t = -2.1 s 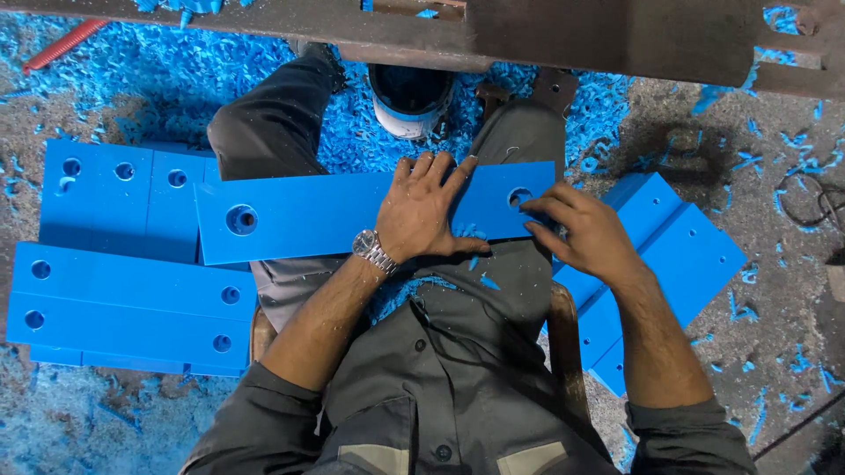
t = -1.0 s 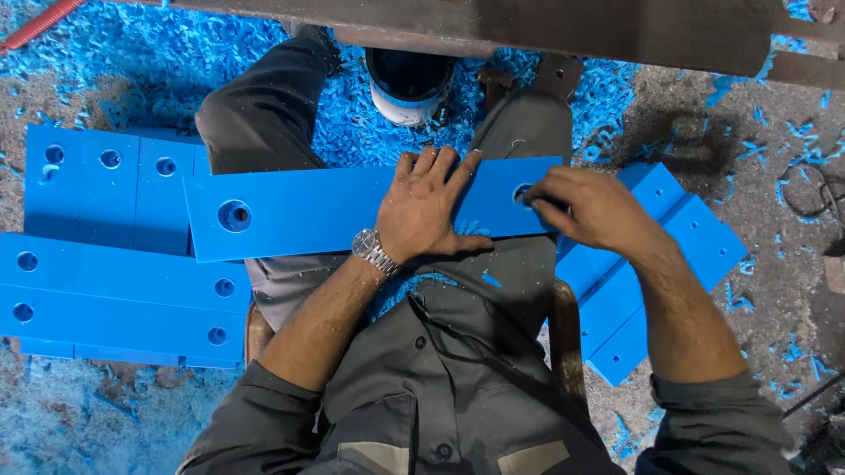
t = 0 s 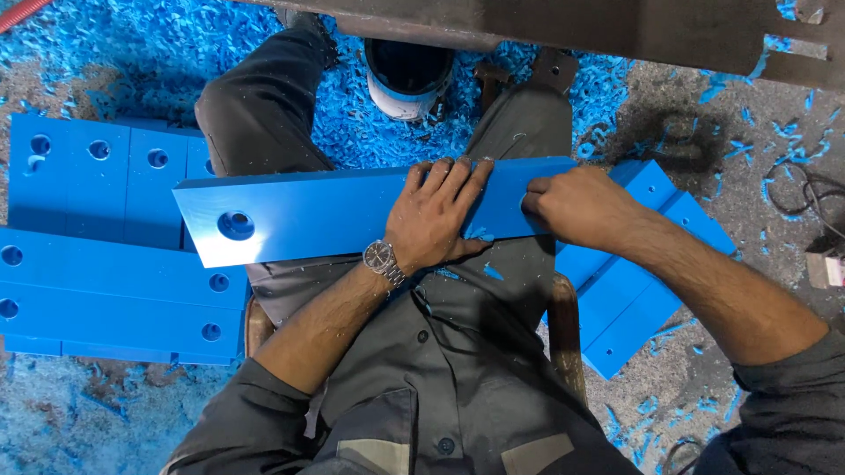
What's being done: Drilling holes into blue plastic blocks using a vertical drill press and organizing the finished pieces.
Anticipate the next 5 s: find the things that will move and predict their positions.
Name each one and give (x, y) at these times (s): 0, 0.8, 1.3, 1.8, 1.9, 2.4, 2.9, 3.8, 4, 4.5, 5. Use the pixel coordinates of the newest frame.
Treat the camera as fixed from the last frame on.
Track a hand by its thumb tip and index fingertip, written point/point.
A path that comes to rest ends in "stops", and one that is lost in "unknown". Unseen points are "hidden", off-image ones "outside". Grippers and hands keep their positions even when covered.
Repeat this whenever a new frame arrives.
blue plastic block with two counterbored holes: (376, 211) (380, 210) (378, 210) (380, 209) (380, 209) (371, 199) (386, 220) (127, 254) (129, 249) (127, 205) (118, 248)
left hand: (481, 247)/(487, 162) (485, 242)/(486, 155) (483, 244)/(484, 154) (483, 247)/(477, 153) (484, 246)/(476, 154) (474, 138)/(442, 110) (290, 237)/(281, 193) (147, 340)/(113, 377) (153, 342)/(104, 383) (159, 342)/(101, 379) (159, 341)/(101, 375)
right hand: (546, 213)/(535, 208) (542, 217)/(543, 204) (535, 210)/(538, 199) (537, 205)/(535, 203) (579, 211)/(575, 205) (585, 162)/(600, 145) (438, 260)/(400, 178) (156, 281)/(128, 217) (168, 277)/(125, 220) (174, 248)/(148, 186) (184, 274)/(140, 229)

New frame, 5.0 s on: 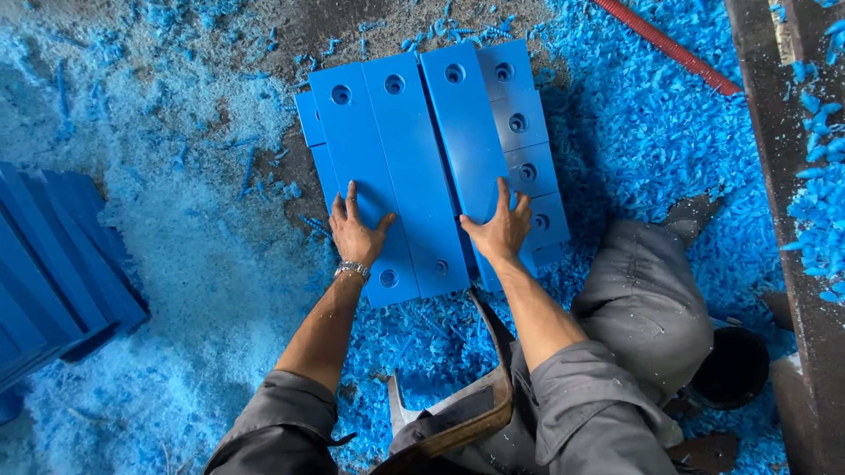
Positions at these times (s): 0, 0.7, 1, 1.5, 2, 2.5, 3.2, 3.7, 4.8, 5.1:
blue plastic block with two counterbored holes: (477, 161) (470, 169) (479, 187) (485, 177) (483, 167) (502, 146) stops
left hand: (393, 219)/(349, 182) (395, 222)/(364, 180) (403, 231)/(373, 190) (519, 296)/(537, 252) (528, 280)/(526, 234) (519, 208)/(511, 170) (514, 199)/(507, 166) (429, 211)/(395, 186) outside outside
right hand: (464, 221)/(503, 177) (467, 217)/(493, 181) (518, 209)/(535, 189) outside outside outside outside outside outside outside

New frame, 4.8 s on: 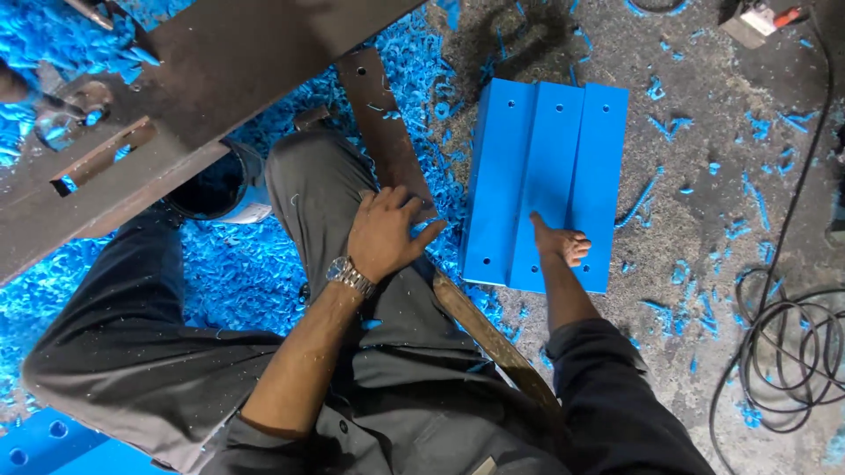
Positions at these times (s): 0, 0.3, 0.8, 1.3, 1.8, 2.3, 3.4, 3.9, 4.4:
blue plastic block with two small pilot holes: (549, 186) (555, 187) (561, 216) (257, 328) (73, 440) (68, 417) (20, 354) (31, 349) (46, 284)
left hand: (442, 227)/(422, 210) (441, 224)/(421, 212) (430, 226)/(414, 208) (332, 359)/(319, 273) (165, 423)/(97, 368) (147, 412)/(50, 384) (113, 343)/(24, 285) (118, 332)/(26, 279) (119, 266)/(24, 214)
right hand: (526, 218)/(580, 237) (517, 221)/(577, 223) (564, 268)/(582, 238) (397, 324)/(344, 238) (134, 203)/(106, 173) (160, 129)/(160, 122) outside outside outside

